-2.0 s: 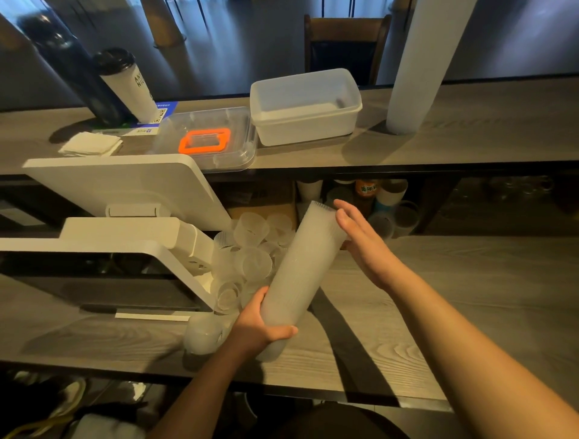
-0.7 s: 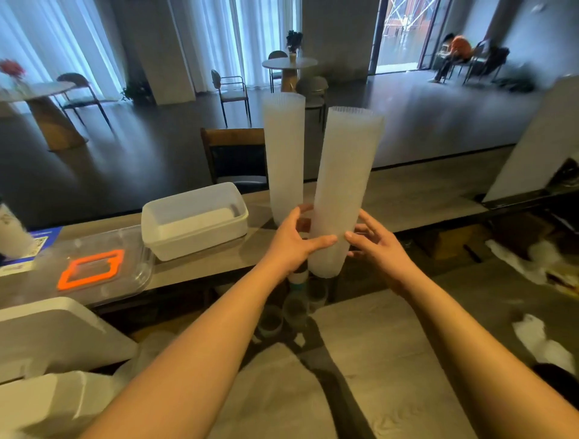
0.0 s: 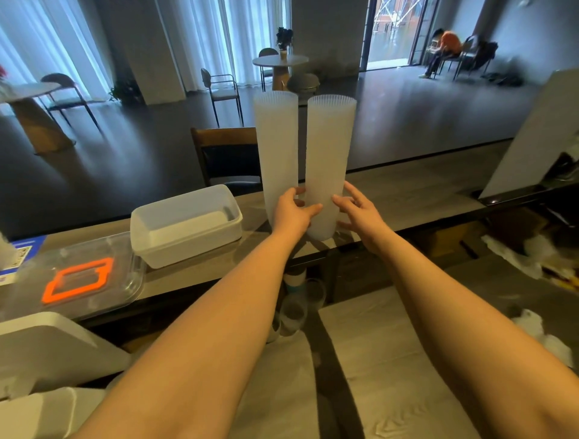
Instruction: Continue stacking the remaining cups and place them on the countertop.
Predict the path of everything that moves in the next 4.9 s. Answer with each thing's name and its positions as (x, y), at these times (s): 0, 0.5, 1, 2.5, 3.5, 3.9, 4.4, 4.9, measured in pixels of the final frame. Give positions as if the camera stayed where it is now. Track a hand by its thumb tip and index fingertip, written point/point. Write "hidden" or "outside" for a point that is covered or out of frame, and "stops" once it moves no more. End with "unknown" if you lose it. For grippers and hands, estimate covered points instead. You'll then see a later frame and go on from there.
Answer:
tall stack of frosted plastic cups: (327, 167) (330, 188) stops
left hand: (322, 204)/(305, 189) (304, 238)/(286, 214) (253, 330)/(228, 299) outside outside outside outside outside
right hand: (330, 197)/(338, 182) (317, 242)/(340, 216) (247, 319)/(261, 276) outside outside outside outside outside

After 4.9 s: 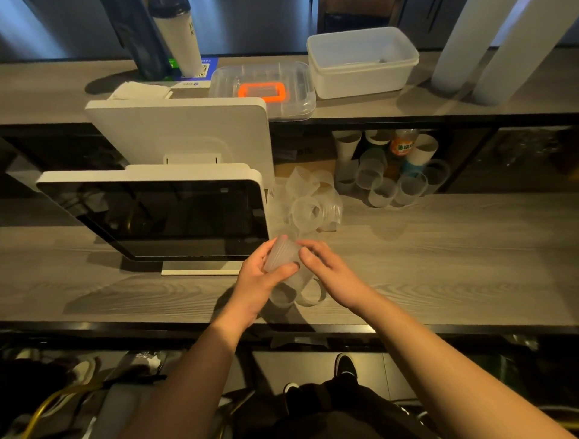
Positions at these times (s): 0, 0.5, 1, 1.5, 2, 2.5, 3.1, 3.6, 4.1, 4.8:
short stack of frosted plastic cups: (286, 260) (265, 273) (263, 280) (286, 272) (292, 276) (257, 290) (248, 294) (292, 280) (307, 280) (304, 253)
clear ribbed plastic cup: (311, 291) (313, 287) (326, 280) (311, 252) hidden hidden hidden hidden hidden hidden
clear ribbed plastic cup: (283, 295) (283, 295) (283, 295) (283, 295) (284, 291) (285, 288) (290, 279) (324, 264) hidden hidden
left hand: (299, 266)/(287, 238) (277, 281)/(256, 256) (276, 289)/(255, 260) (299, 287)/(284, 252) (302, 293)/(287, 255) (265, 305)/(249, 274) (258, 309)/(241, 281) (302, 299)/(290, 262) (318, 305)/(303, 262) (321, 266)/(296, 248)
right hand: (299, 250)/(290, 244) (309, 310)/(327, 266) (314, 292)/(334, 259) (315, 262)/(318, 232) (305, 271)/(299, 250) (282, 303)/(298, 267) (287, 289)/(302, 264) (330, 264)/(332, 240) (319, 269)/(317, 248) (326, 192)/(337, 188)

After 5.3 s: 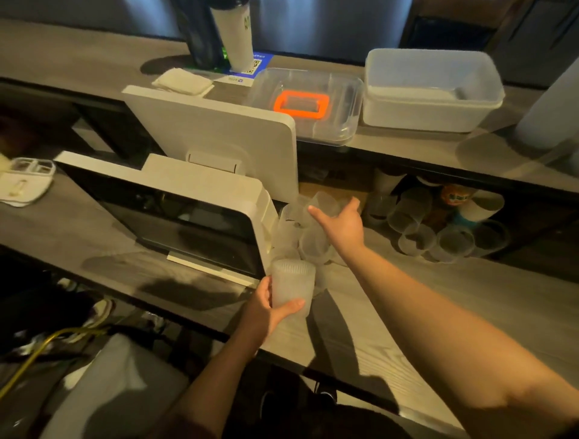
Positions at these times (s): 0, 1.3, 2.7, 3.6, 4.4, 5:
short stack of frosted plastic cups: (292, 286) (313, 275) (298, 276) (318, 267) (328, 269) (313, 259)
clear ribbed plastic cup: (324, 207) (322, 245) hidden hidden hidden hidden
clear ribbed plastic cup: (316, 244) hidden (346, 230) (376, 227) (340, 248) hidden
left hand: (308, 301)/(278, 274) (326, 300)/(308, 264) (315, 290)/(284, 267) (328, 289)/(309, 260) (339, 297)/(316, 258) (325, 278)/(304, 252)
right hand: (307, 206)/(352, 197) (322, 263)/(316, 237) (348, 226)/(353, 215) (388, 218)/(382, 213) (339, 247)/(329, 237) (357, 205)/(367, 216)

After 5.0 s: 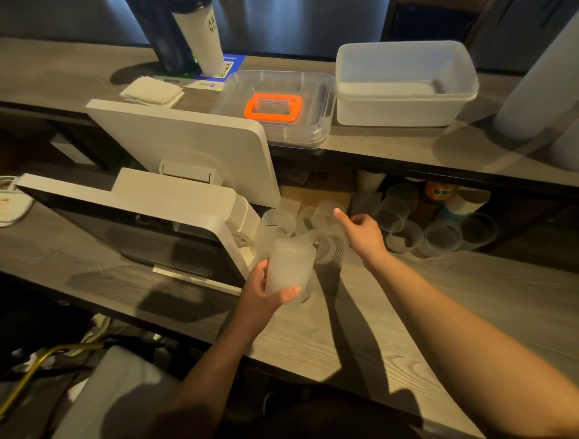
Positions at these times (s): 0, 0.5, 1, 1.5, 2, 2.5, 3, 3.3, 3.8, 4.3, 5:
short stack of frosted plastic cups: (290, 268) (290, 259) (289, 262) (298, 270) (302, 278) (296, 277) (278, 274) (280, 271) (294, 274) (308, 280) (307, 280)
clear ribbed plastic cup: (328, 217) (330, 214) (343, 213) (351, 228) (325, 258) hidden hidden hidden hidden hidden hidden
clear ribbed plastic cup: (318, 246) (318, 246) (318, 246) hidden hidden hidden (316, 247) (314, 247) (340, 232) (329, 253) hidden
left hand: (301, 288)/(282, 260) (300, 277)/(280, 251) (298, 281)/(278, 252) (306, 291)/(285, 257) (308, 306)/(288, 263) (306, 310)/(284, 273) (291, 293)/(266, 268) (292, 293)/(264, 266) (306, 299)/(281, 268) (311, 310)/(294, 269) (318, 300)/(296, 269)
right hand: (335, 207)/(349, 217) (316, 209)/(353, 210) (340, 211)/(363, 212) (359, 224)/(366, 212) (323, 251)/(325, 230) (304, 256)/(303, 239) (311, 267)/(322, 224) (310, 263)/(317, 224) (343, 228)/(344, 218) (330, 255)/(328, 233) (315, 259)/(313, 246)

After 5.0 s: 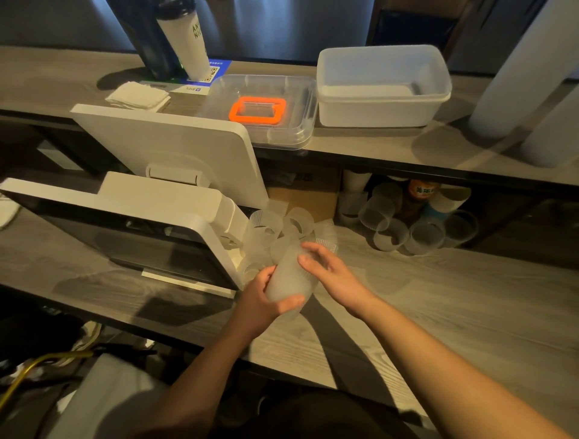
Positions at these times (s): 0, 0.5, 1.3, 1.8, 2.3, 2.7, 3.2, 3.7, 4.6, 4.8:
short stack of frosted plastic cups: (293, 278) (281, 267) (282, 266) (299, 271) (297, 266) (288, 265) (284, 257) (284, 252) (298, 256) (303, 261)
clear ribbed plastic cup: (324, 241) (322, 248) (336, 259) (338, 237) hidden hidden hidden hidden hidden hidden
left hand: (303, 297)/(283, 268) (291, 278)/(272, 260) (292, 279)/(273, 260) (307, 290)/(285, 258) (307, 287)/(286, 256) (297, 277)/(279, 262) (290, 264)/(271, 252) (290, 258)/(272, 247) (305, 275)/(288, 245) (310, 286)/(292, 252)
right hand: (299, 257)/(299, 244) (318, 241)/(341, 249) (337, 251)/(341, 260) (339, 237)/(335, 227) (307, 243)/(307, 234) (330, 235)/(341, 218) (323, 253)/(327, 217) (321, 242)/(333, 221) (335, 214)/(332, 205) (333, 227)/(333, 211)

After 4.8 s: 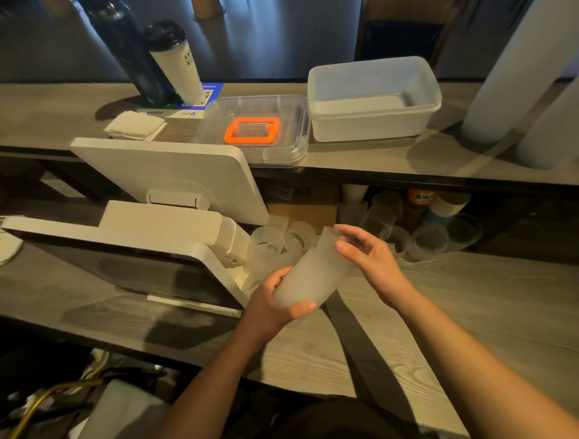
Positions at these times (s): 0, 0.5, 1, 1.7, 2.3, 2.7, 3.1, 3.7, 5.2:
short stack of frosted plastic cups: (307, 279) (325, 279) (330, 277) (369, 256) (367, 252) (359, 258) (359, 258) (374, 262) (357, 260)
clear ribbed plastic cup: (427, 243) (427, 243) (427, 243) (428, 240) (427, 253) (434, 242) (406, 251) (408, 226) hidden
left hand: (315, 304)/(296, 269) (331, 304)/(314, 266) (339, 294)/(321, 270) (384, 273)/(353, 248) (381, 266)/(356, 245) (374, 275)/(349, 250) (374, 276)/(349, 248) (385, 285)/(360, 248) (371, 278)/(340, 253)
right hand: (335, 243)/(333, 226) (349, 255)/(336, 245) (384, 243)/(382, 238) (422, 258)/(440, 227) (419, 260)/(441, 235) (434, 248)/(442, 231) (397, 257)/(398, 231) (403, 234)/(410, 202) (411, 278)/(439, 247)

